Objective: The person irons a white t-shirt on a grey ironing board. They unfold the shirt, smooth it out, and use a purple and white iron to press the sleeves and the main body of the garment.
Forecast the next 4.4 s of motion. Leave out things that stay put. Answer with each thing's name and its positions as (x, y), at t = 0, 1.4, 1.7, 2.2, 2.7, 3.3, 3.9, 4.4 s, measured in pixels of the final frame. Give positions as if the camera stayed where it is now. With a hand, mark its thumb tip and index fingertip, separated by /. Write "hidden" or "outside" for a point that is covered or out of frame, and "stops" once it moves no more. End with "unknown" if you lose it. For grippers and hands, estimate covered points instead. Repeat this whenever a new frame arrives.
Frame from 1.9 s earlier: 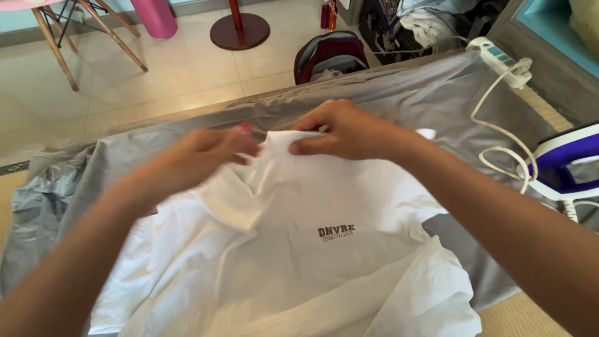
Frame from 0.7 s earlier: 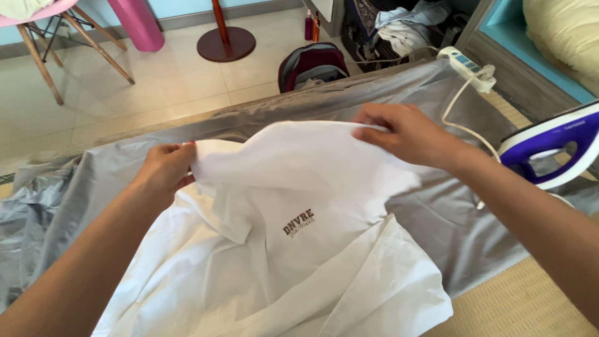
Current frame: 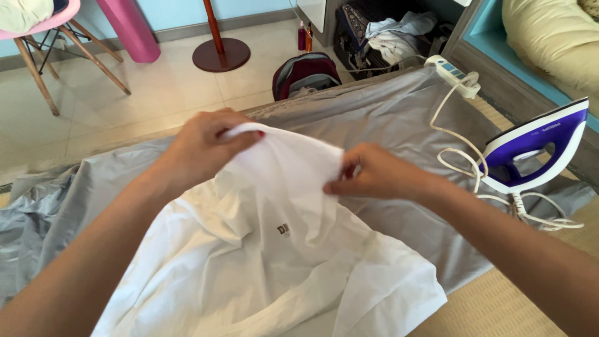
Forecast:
white t-shirt: (271, 253) (230, 274) (230, 276) (231, 272) (232, 275) (242, 268) (220, 154) (259, 167)
left hand: (259, 134)/(257, 135) (134, 266)/(143, 228) (167, 269)/(181, 232) (176, 262)/(191, 235) (199, 260)/(212, 246) (175, 233)/(176, 226) (49, 64)/(52, 60) (178, 128)/(162, 102)
right hand: (326, 193)/(329, 189) (422, 244)/(418, 236) (428, 233)/(418, 228) (428, 223)/(417, 218) (430, 226)/(422, 224) (436, 190)/(426, 186) (458, 30)/(460, 35) outside

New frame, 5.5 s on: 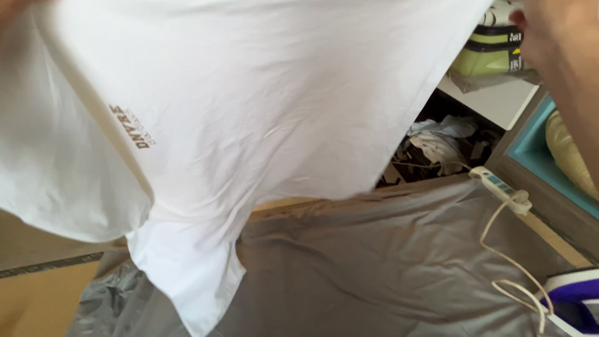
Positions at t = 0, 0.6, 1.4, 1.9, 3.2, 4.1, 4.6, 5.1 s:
white t-shirt: (225, 122) (257, 250) (268, 285) (265, 281) (245, 304) (247, 300) stops
left hand: (95, 35)/(73, 17) outside/(136, 316) outside outside outside outside outside outside

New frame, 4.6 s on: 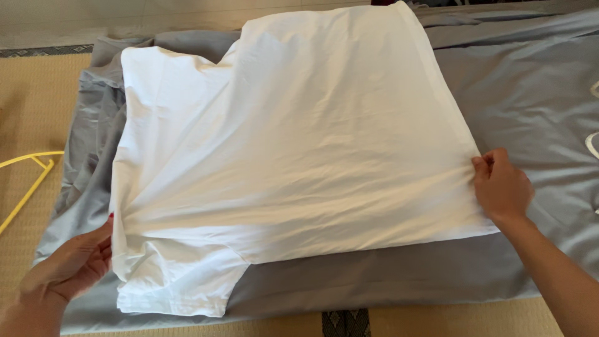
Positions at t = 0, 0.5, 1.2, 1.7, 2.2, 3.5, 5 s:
white t-shirt: (295, 150) (291, 151) (284, 151) (287, 158) (287, 156) (283, 142) (294, 149)
left hand: (111, 220)/(128, 224) (84, 233)/(95, 234) (97, 255)/(101, 266) (114, 264)/(122, 270) (109, 256)/(119, 271) (105, 193)/(105, 181) (127, 202)/(126, 203)
right hand: (475, 159)/(485, 165) (475, 159)/(483, 164) (493, 187)/(497, 212) (474, 192)/(486, 195) (214, 330)/(212, 306) (270, 225)/(265, 225) (168, 290)/(147, 250)

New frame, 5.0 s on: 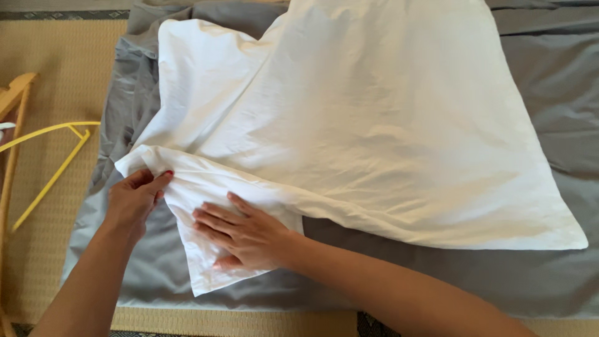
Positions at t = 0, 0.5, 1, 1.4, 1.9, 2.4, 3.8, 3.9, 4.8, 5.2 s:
white t-shirt: (346, 131) (344, 128) (342, 130) (338, 129) (336, 128) (321, 109) stops
left hand: (170, 174)/(169, 175) (184, 203)/(175, 186) (215, 228)/(193, 200) (198, 267)/(172, 253) (206, 274)/(185, 267) (361, 228)/(346, 182) outside outside outside (581, 155)/(583, 112)
right hand: (213, 268)/(193, 226) (232, 275)/(220, 232) (265, 239)/(256, 202) (290, 266)/(279, 229) (317, 276)/(304, 240) (439, 239)/(444, 203) outside outside outside outside

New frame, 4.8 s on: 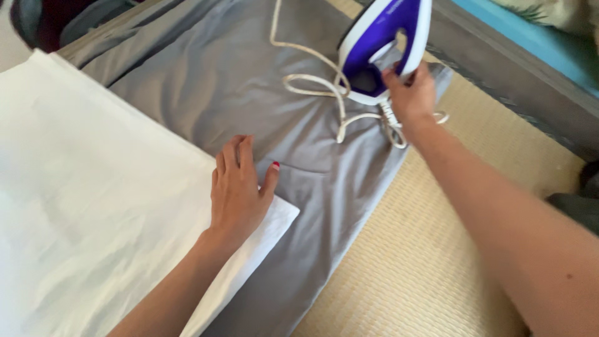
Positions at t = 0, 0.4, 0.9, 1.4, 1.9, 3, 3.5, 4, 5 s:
white t-shirt: (103, 201) (103, 201) (103, 201) (103, 201) (103, 201) outside outside outside outside
purple and white iron: (384, 49) (344, 42) (48, 74) outside outside outside outside outside outside
left hand: (274, 169)/(250, 137) (178, 193)/(143, 163) outside outside outside outside outside outside outside
right hand: (384, 75)/(400, 74) (356, 40)/(377, 34) outside/(10, 7) outside outside outside outside outside outside

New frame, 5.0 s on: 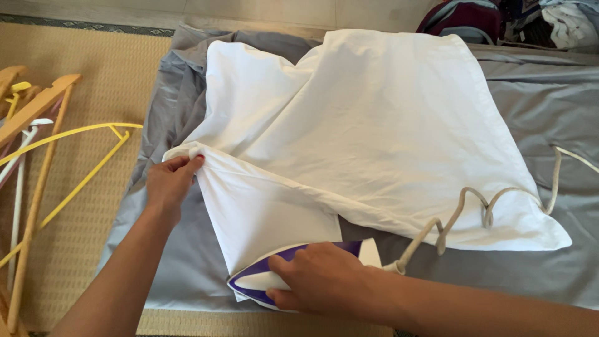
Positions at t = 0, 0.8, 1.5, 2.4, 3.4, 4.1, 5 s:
purple and white iron: (304, 273) (288, 267) (351, 271) (278, 241) (270, 270) (277, 291) (371, 273)
left hand: (201, 158)/(201, 162) (207, 168)/(203, 171) (223, 202)/(215, 199) (205, 167)/(203, 167) (199, 163)/(195, 165) (195, 184)/(196, 189) (237, 251)/(233, 251)
right hand: (272, 294)/(292, 275) (253, 281)/(275, 263) (329, 257)/(346, 248) (244, 215)/(270, 235) (231, 250)/(258, 261) (243, 279)/(267, 279) (344, 252)/(361, 259)

